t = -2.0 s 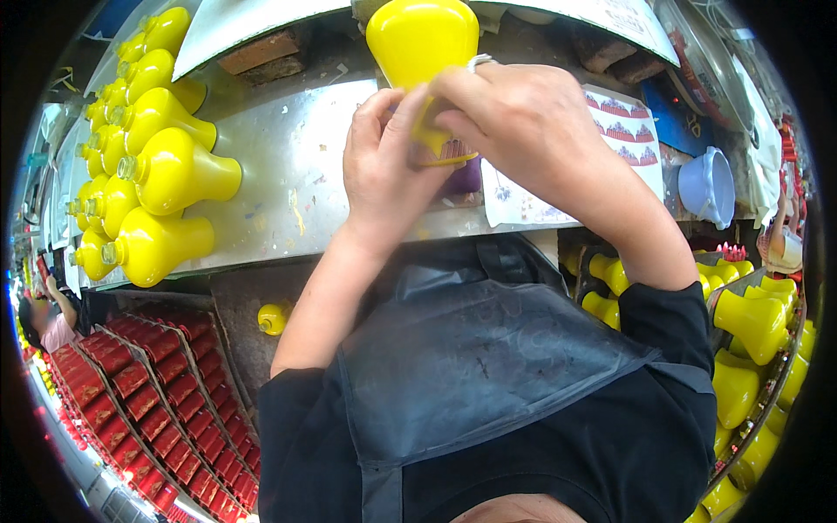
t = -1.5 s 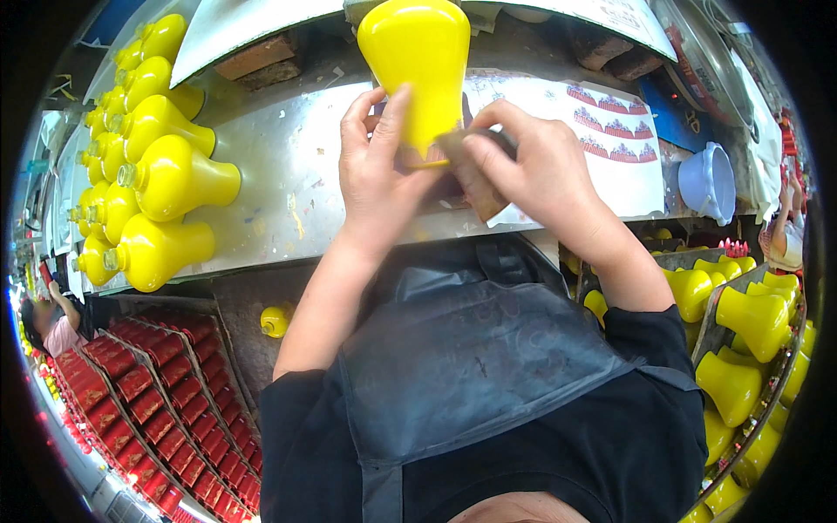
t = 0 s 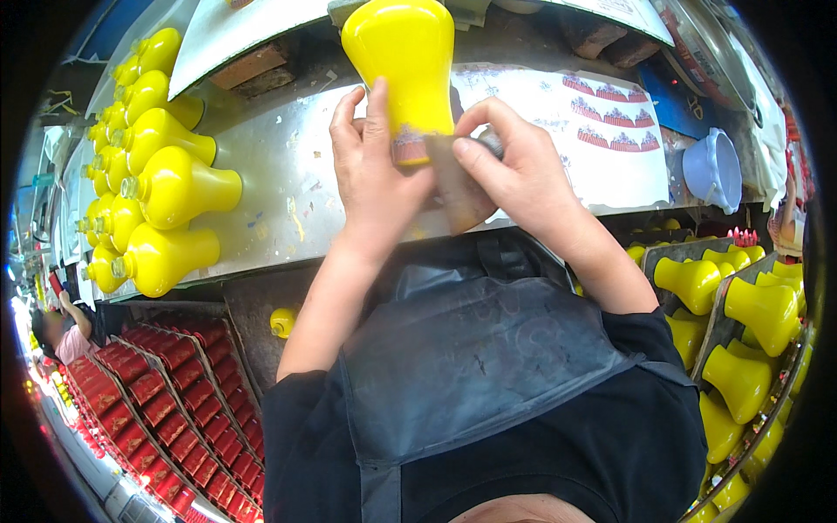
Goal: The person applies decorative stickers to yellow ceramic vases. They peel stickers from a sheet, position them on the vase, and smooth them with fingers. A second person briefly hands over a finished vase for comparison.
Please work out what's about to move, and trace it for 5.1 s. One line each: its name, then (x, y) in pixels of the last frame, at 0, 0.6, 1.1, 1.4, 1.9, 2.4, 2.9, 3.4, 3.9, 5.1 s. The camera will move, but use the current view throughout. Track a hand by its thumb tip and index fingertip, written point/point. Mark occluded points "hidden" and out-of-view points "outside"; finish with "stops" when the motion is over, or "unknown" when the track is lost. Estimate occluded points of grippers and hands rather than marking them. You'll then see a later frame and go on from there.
yellow ceramic vase: (405, 72) (406, 72) (406, 73) (406, 69) (391, 62) (406, 70) stops
flat brown scraper: (458, 180) (463, 176) (447, 111) (428, 108) (404, 100) (443, 93) (450, 99) (434, 123) (461, 95) (486, 131)
left hand: (430, 149)/(386, 79) (428, 150)/(391, 72) (433, 161)/(378, 81) (440, 147)/(366, 81) (431, 136)/(365, 80) (440, 157)/(398, 84) (436, 152)/(364, 78) (438, 156)/(364, 81) (433, 153)/(357, 78) (435, 139)/(367, 77)
right hand: (462, 144)/(466, 135) (466, 140)/(474, 133) (465, 115)/(464, 95) (446, 120)/(442, 105) (425, 98)/(414, 87) (456, 92)/(459, 75) (452, 101)/(456, 78) (447, 116)/(446, 95) (461, 99)/(468, 78) (488, 104)/(480, 93)

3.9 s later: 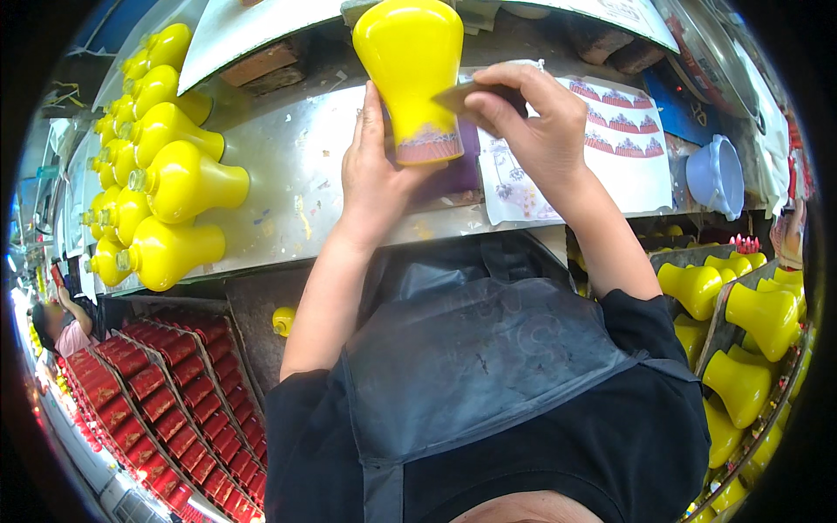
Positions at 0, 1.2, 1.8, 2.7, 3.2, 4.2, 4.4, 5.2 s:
yellow ceramic vase: (413, 72) (414, 74) (413, 71) (402, 69) (394, 65) (408, 74) stops
flat brown scraper: (471, 98) (494, 134) (474, 128) (468, 158) (447, 111) (494, 117) (478, 127) (456, 115)
left hand: (441, 154)/(368, 79) (444, 141)/(378, 77) (440, 148)/(377, 84) (425, 153)/(360, 80) (398, 156)/(369, 84) (429, 157)/(368, 92) (441, 157)/(379, 92) (444, 161)/(375, 91)
right hand: (471, 102)/(478, 81) (497, 108)/(489, 96) (472, 135)/(479, 102) (476, 139)/(475, 117) (455, 111)/(455, 72) (499, 101)/(495, 82) (488, 124)/(487, 98) (463, 114)/(460, 85)

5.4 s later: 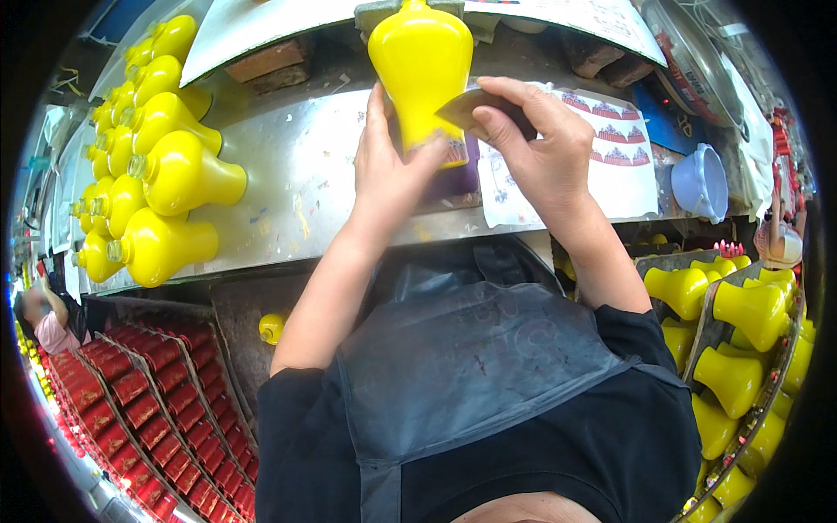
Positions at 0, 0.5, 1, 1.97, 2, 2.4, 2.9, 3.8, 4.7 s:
yellow ceramic vase: (422, 78) (423, 74) (423, 74) (419, 88) (418, 89) (447, 55) (435, 18) (435, 18) (423, 63)
flat brown scraper: (473, 110) (476, 95) (505, 143) (562, 90) (563, 90) (593, 86) (613, 179) (501, 109) (510, 82)
clear calligraphy sticker: hidden hidden outside (557, 3) (559, 4) (569, 3) (561, 36) (435, 74) (436, 55)
left hand: (444, 145)/(379, 87) (438, 132)/(376, 83) (424, 92)/(366, 56) (399, 120)/(368, 85) (398, 121)/(366, 86) (414, 73)/(386, 31) (507, 59)/(510, 39) (409, 59)/(411, 56) (428, 111)/(361, 60)
right hand: (483, 109)/(484, 83) (483, 96)/(489, 73) (500, 76)/(488, 77) (557, 37)/(546, 23) (556, 38)/(547, 23) (580, 19)/(557, 25) (592, 63)/(530, 48) (435, 51)/(430, 40) (445, 29)/(445, 31)

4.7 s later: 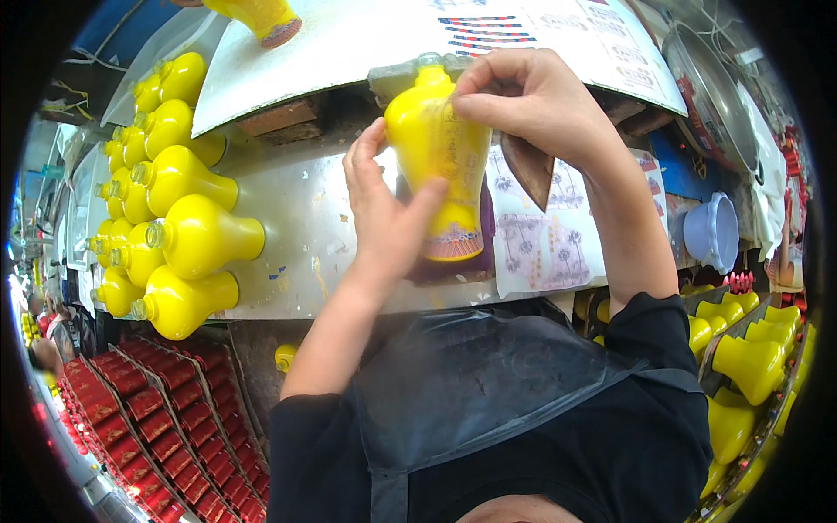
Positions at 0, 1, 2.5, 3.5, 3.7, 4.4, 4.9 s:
yellow ceramic vase: (439, 154) (438, 143) (441, 165) (442, 164) (442, 166) stops
flat brown scraper: (528, 167) (526, 150) (523, 240) (504, 236) (496, 242) (502, 256) (500, 255)
left hand: (443, 187)/(375, 127) (454, 194)/(394, 116) (424, 191)/(381, 132) (449, 198)/(380, 127) (444, 197)/(379, 128) (428, 195)/(386, 135) (426, 178)/(374, 122)
right hand: (463, 107)/(463, 104) (484, 72)/(479, 75) (481, 183)/(489, 126) (463, 177)/(489, 107) (471, 175)/(493, 105) (477, 186)/(487, 129) (470, 187)/(491, 125)

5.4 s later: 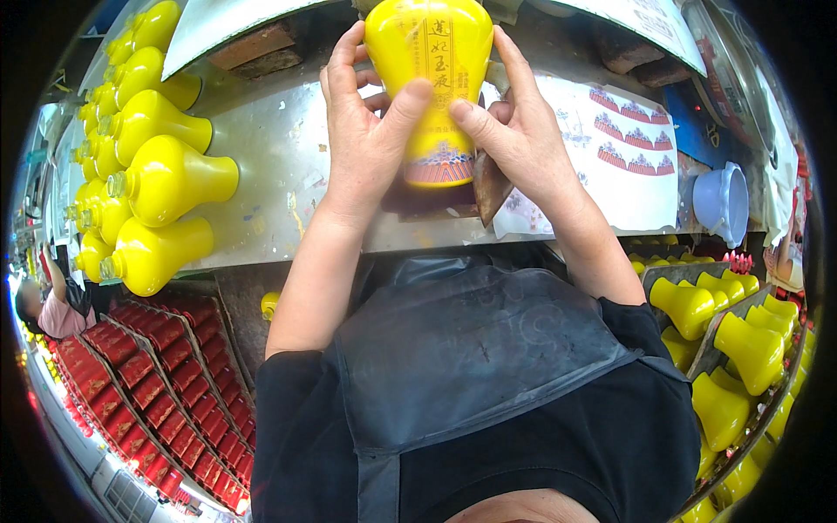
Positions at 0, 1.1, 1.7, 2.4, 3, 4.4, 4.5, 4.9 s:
flat brown scraper: (490, 186) (505, 119) (504, 112) (504, 111) (508, 115) (497, 183) (498, 182) (521, 135)
left hand: (429, 87)/(364, 32) (450, 115)/(368, 24) (428, 78)/(403, 11) (403, 21)/(395, 2) (445, 75)/outside (429, 110)/(366, 50) (428, 111)/(366, 51) (431, 100)/(382, 16)
right hand: (450, 105)/(492, 37) (451, 54)/(427, 7) (453, 60)/(442, 6) (451, 60)/(442, 5) (456, 55)/(439, 7) (458, 117)/(490, 43) (459, 117)/(492, 42) (489, 59)/(473, 8)

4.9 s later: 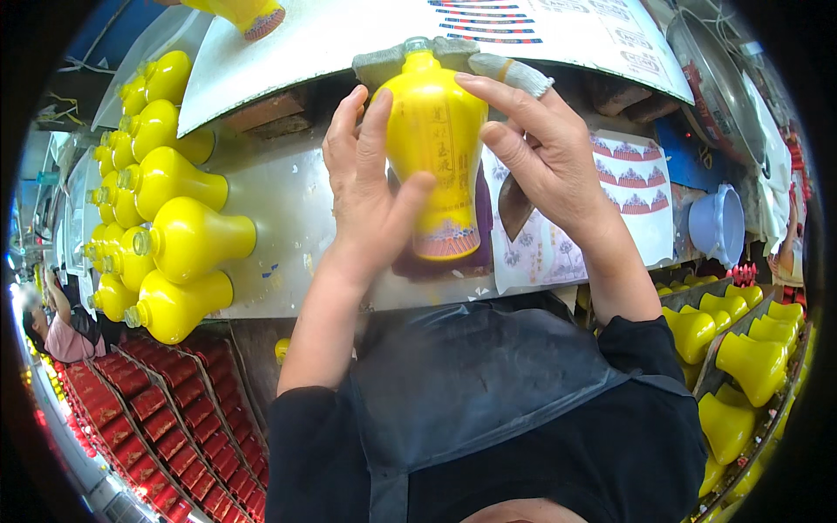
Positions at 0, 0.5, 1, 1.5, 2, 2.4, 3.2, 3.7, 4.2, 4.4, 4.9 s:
flat brown scraper: (514, 207) (505, 196) (506, 198) (506, 195) (473, 110) (470, 46) (490, 197) (494, 241) (490, 244) (492, 245) (502, 241)
left hand: (433, 174)/(384, 95) (451, 174)/(414, 95) (455, 178)/(415, 98) (456, 179)/(421, 99) (456, 182)/(405, 91) (455, 175)/(375, 87) (417, 192)/(378, 143) (427, 192)/(379, 141) (435, 188)/(377, 138) (433, 187)/(377, 137) (411, 184)/(372, 137)
right hand: (483, 135)/(467, 84) (463, 140)/(441, 91) (460, 146)/(440, 93) (470, 145)/(450, 85) (485, 91)/(470, 61) (474, 63)/(459, 36) (503, 209)/(502, 188) (455, 183)/(462, 145) (452, 178)/(445, 154) (452, 183)/(445, 156) (456, 181)/(450, 149)

